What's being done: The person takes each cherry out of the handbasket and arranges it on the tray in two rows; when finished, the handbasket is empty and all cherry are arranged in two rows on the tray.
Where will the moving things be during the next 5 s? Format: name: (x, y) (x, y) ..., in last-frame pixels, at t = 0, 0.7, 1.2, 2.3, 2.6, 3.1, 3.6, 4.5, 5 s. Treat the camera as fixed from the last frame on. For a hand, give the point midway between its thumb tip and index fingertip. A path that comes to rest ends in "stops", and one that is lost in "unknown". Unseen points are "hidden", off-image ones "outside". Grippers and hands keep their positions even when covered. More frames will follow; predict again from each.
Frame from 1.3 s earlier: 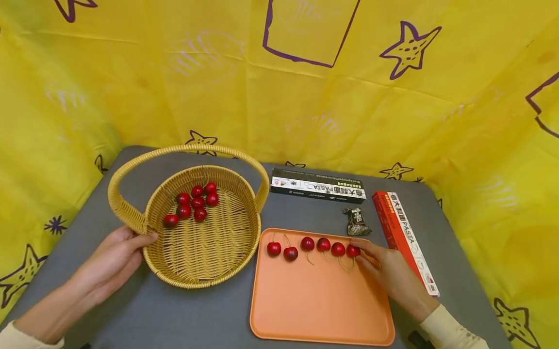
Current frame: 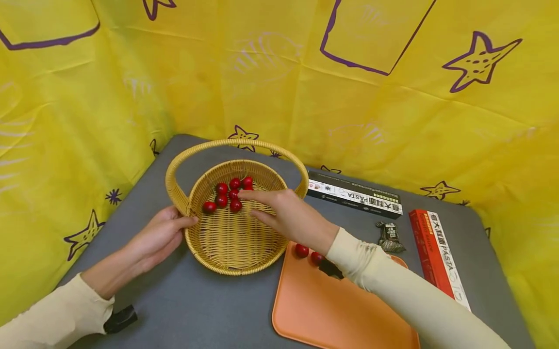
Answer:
red cherry: (236, 206) (235, 206) (235, 211) (370, 228) (400, 244) (406, 265) (401, 268) stops
right hand: (240, 207) (228, 206) (228, 214) (373, 233) (402, 250) (407, 269) (400, 270) (402, 267) (356, 239)

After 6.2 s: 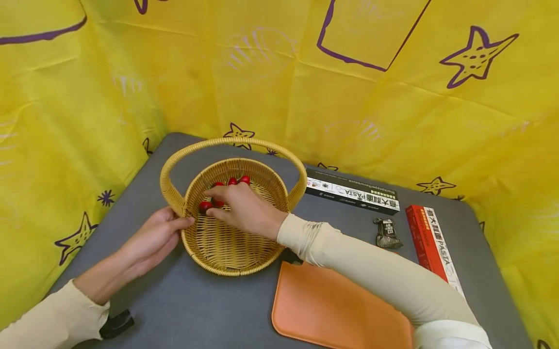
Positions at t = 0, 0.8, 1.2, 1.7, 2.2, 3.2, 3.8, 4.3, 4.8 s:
dark red cherry: (205, 207) (204, 207) (204, 207) (204, 207) (204, 222) (305, 273) (298, 290) stops
right hand: (201, 206) (197, 208) (198, 212) (195, 213) (198, 227) (304, 282) (295, 297) (293, 299) (297, 264)

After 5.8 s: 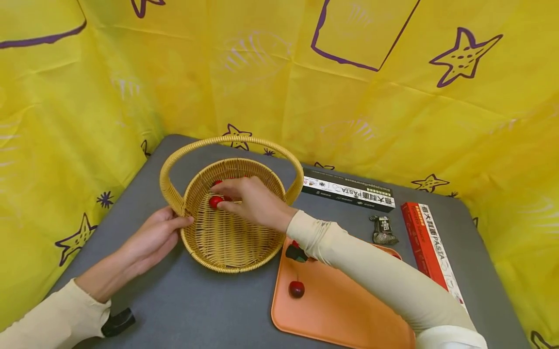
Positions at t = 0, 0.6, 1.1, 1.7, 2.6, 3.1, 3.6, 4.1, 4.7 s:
red cherry: (216, 202) (215, 203) (215, 204) (218, 200) (323, 250) (321, 270) (317, 273) (315, 273) (313, 274)
right hand: (209, 199) (206, 198) (207, 205) (211, 201) (320, 254) (317, 276) (313, 279) (311, 279) (315, 267)

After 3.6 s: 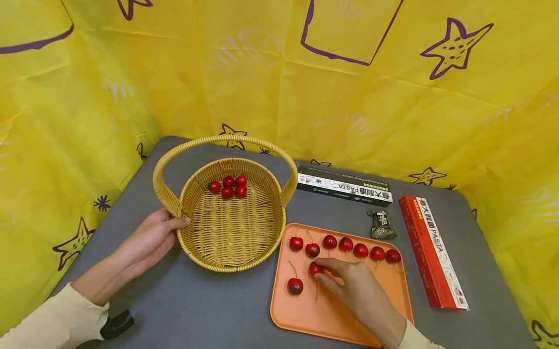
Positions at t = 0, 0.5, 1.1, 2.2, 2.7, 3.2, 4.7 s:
red cherry: (240, 192) (240, 192) (240, 192) (239, 191) (238, 195) (234, 199) (334, 268)
right hand: (311, 276) (309, 276) (312, 264) (232, 193) (233, 197) (225, 203) (328, 274)

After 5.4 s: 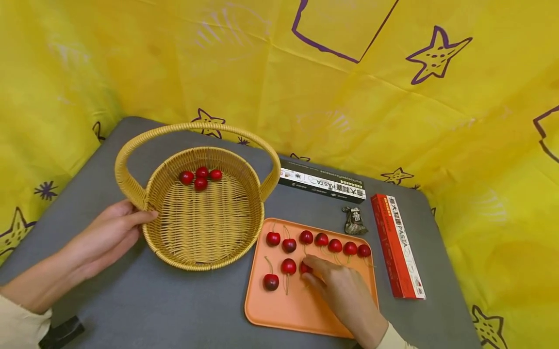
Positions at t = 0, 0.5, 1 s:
right hand: (300, 273) (291, 249) (206, 198)

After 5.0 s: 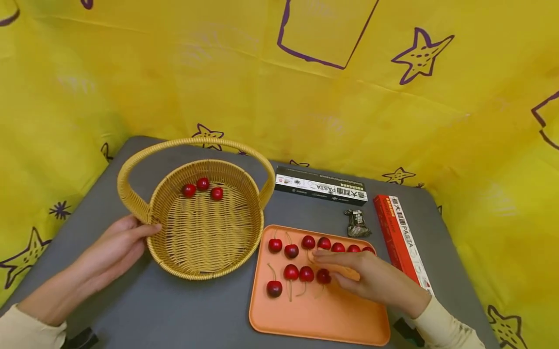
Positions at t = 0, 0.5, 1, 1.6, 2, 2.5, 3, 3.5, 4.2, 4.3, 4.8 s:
red cherry: (217, 194) (217, 194) (217, 194) (217, 193) (218, 193) (216, 197) (202, 204) (303, 224) (344, 274) (343, 276) (341, 281)
right hand: (318, 271) (222, 198) (209, 178) (207, 187) (206, 188) (206, 200) (193, 207) (299, 229) (344, 278) (343, 281) (340, 283)

